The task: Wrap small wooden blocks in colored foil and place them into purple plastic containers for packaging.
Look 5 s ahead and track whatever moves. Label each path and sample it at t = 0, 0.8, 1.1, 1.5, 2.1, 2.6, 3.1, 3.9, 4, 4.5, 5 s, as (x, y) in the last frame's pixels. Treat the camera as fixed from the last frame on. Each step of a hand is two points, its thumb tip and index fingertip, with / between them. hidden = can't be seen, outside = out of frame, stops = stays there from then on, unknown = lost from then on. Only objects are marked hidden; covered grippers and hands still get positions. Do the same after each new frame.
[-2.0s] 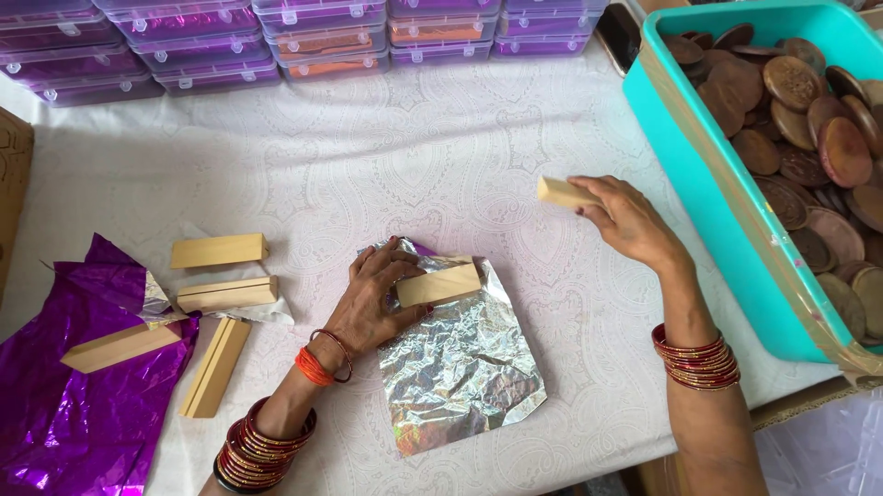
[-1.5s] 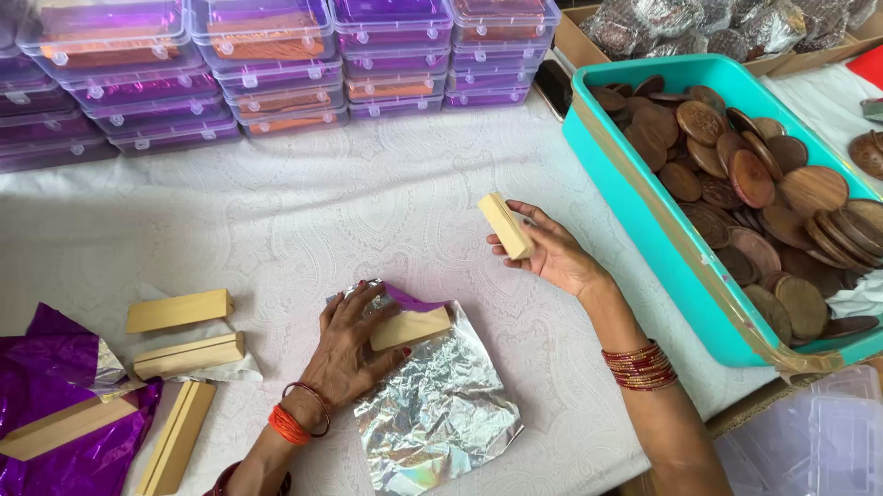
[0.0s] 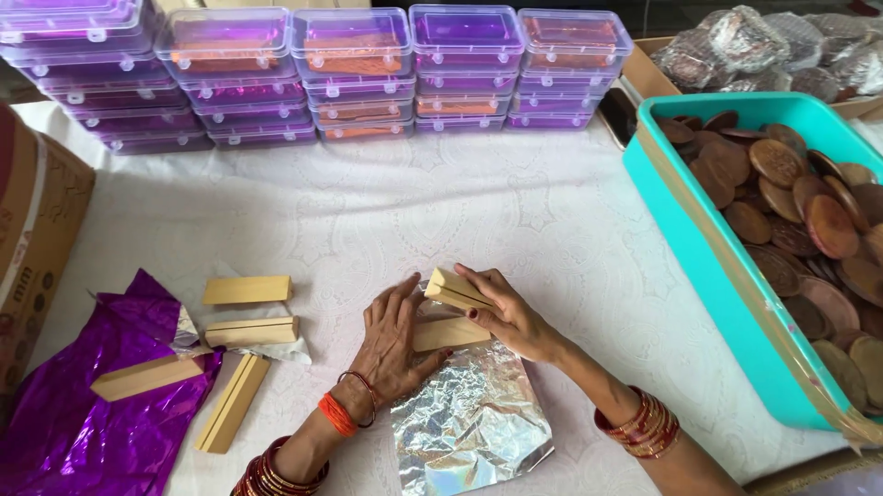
grooved wooden block: (461, 292) (444, 324) (453, 322) (448, 320) (450, 324) (451, 330) stops
left hand: (446, 355)/(424, 292) (434, 364)/(416, 307) (429, 359)/(417, 309) (425, 354)/(413, 307) (423, 356)/(415, 312) (423, 362)/(418, 319) (414, 352)/(399, 303) (395, 301)/(388, 292) (396, 305)/(391, 286) (395, 309)/(403, 300) (392, 307)/(398, 305)
right hand: (469, 311)/(458, 267) (470, 339)/(447, 307) (473, 351)/(455, 300) (480, 350)/(462, 306) (477, 354)/(464, 301) (480, 357)/(472, 299) (487, 336)/(476, 286) (492, 303)/(493, 263) (489, 307)/(490, 266) (438, 318)/(436, 261) (469, 304)/(461, 295)

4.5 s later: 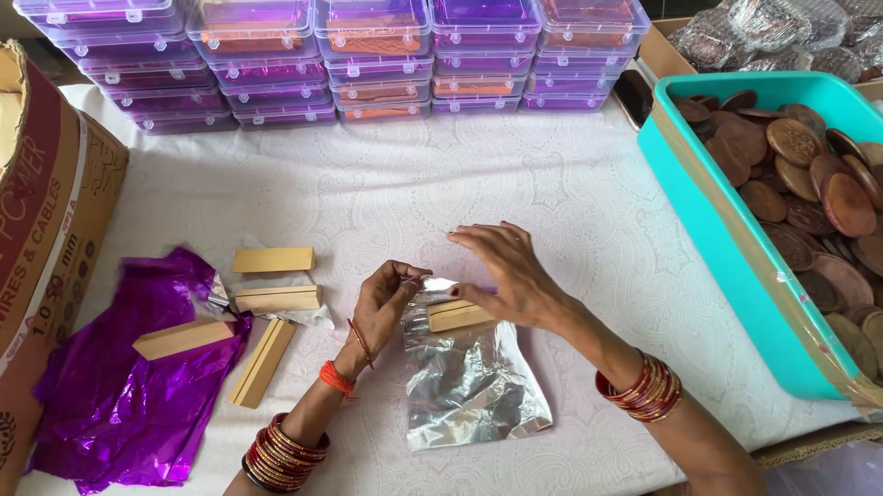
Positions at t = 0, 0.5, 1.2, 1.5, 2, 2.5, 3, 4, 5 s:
plain-faced wooden block: (461, 321) (461, 321) (482, 315) (482, 316) (476, 319) hidden hidden hidden hidden
grooved wooden block: (457, 307) (457, 307) (484, 302) (484, 304) hidden hidden hidden hidden hidden
left hand: (413, 285)/(420, 276) (410, 283)/(415, 282) (455, 327)/(451, 298) (452, 327)/(449, 297) (441, 328)/(441, 312) (429, 329)/(434, 318) (447, 334)/(449, 299) (477, 313)/(464, 302) (467, 320)/(466, 300)
right hand: (455, 291)/(454, 237) (485, 281)/(477, 272) (510, 279)/(493, 252) (518, 273)/(505, 259) (488, 332)/(473, 282) (497, 328)/(474, 309) (501, 323)/(478, 309) (501, 319)/(484, 305) (533, 323)/(521, 279)

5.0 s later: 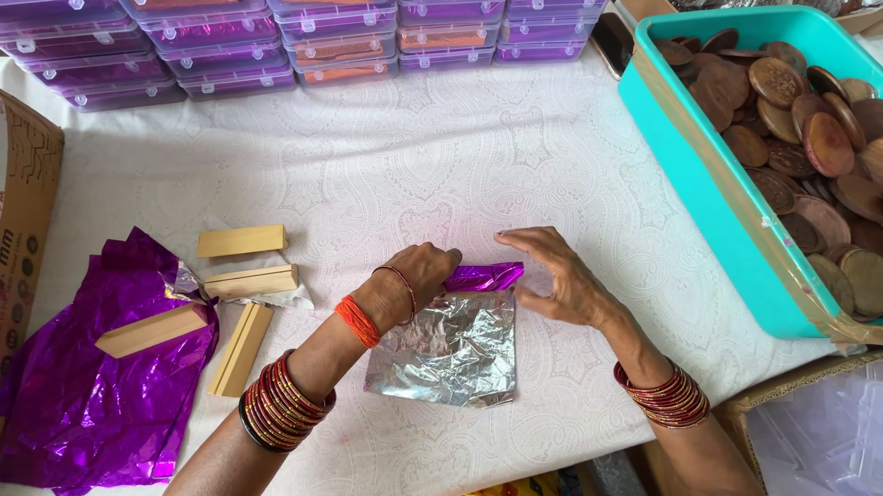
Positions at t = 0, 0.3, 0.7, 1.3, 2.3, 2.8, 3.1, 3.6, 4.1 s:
left hand: (447, 292)/(445, 272) (443, 287)/(446, 271) (451, 289)/(447, 267) (445, 293)/(445, 276) (446, 305)/(443, 278) (442, 307)/(445, 259) (446, 305)/(442, 272) (423, 327)/(440, 280) (453, 317)/(438, 292)
right hand: (515, 290)/(501, 247) (487, 302)/(476, 262) (488, 311)/(477, 277) (464, 427)/(420, 402) (480, 309)/(468, 273) (529, 295)/(497, 262) (483, 318)/(465, 288) (483, 314)/(462, 294) (486, 311)/(465, 294)

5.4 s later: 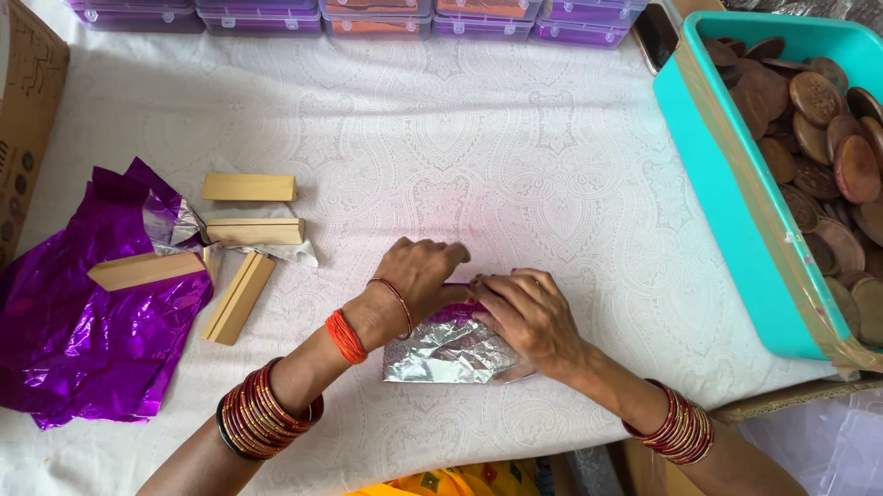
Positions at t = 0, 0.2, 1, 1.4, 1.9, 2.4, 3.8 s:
purple and silver foil sheet: (455, 332) (455, 332) (474, 343) (465, 347) (475, 358) (470, 335) (506, 335)
left hand: (473, 306)/(461, 274) (466, 308)/(449, 300) (468, 355)/(460, 311) (460, 351)/(455, 313) (471, 376)/(457, 349) (470, 338)/(457, 324) (501, 368)/(512, 315)
right hand: (476, 317)/(477, 293) (480, 322)/(477, 298) (485, 350)/(476, 311) (483, 364)/(476, 328) (489, 391)/(484, 368) (505, 381)/(502, 359) (514, 376)/(514, 374)

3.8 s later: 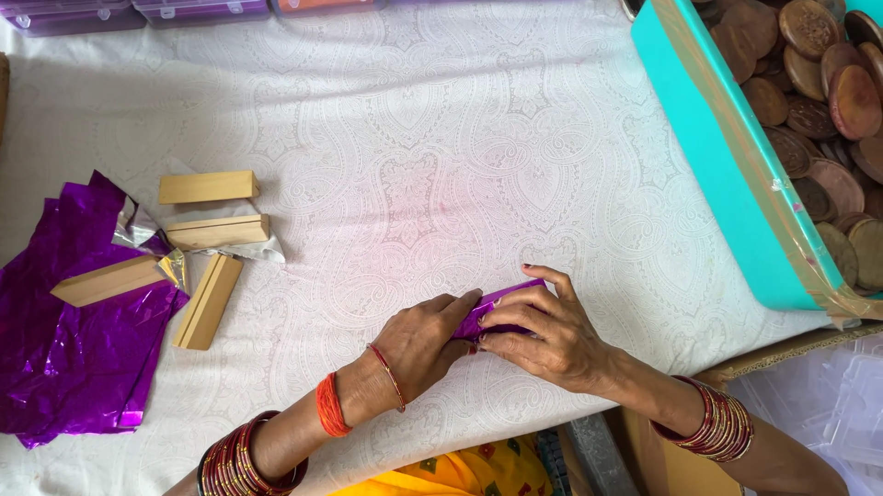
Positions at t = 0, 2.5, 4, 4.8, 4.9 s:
purple and silver foil sheet: (476, 316) (425, 279) (319, 207) stops
translucent lidded plastic box: hidden hidden (456, 177) (443, 210) (444, 206)
left hand: (472, 349)/(481, 295) (424, 281)/(440, 254) (312, 204)/(317, 180) stops

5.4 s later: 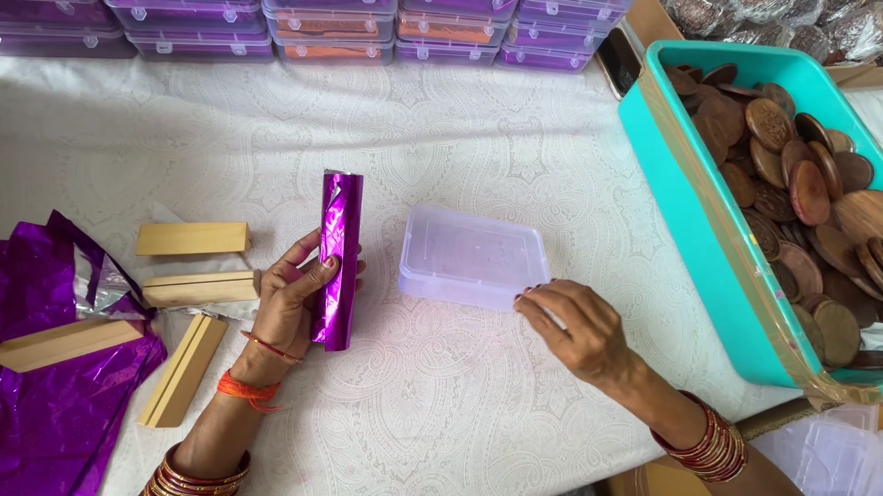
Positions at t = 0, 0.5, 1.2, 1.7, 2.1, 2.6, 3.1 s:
purple and silver foil sheet: (337, 259) (341, 259) (435, 334) (498, 283) (487, 267) (479, 249) (482, 250)
translucent lidded plastic box: (473, 259) (486, 270) (493, 276) (494, 288) (497, 285) (499, 271) (504, 270)
left hand: (333, 263)/(333, 229) (337, 262)/(337, 229) (415, 354)/(447, 297) (489, 304)/(504, 266) (474, 275)/(490, 254) (492, 252)/(510, 236) (484, 258)/(513, 244)
right hand: (524, 314)/(520, 307) (542, 292)/(513, 296) (572, 231)/(567, 224) (564, 257)/(579, 255) (559, 279)/(580, 278) (550, 279)/(582, 282) (550, 284)/(584, 290)

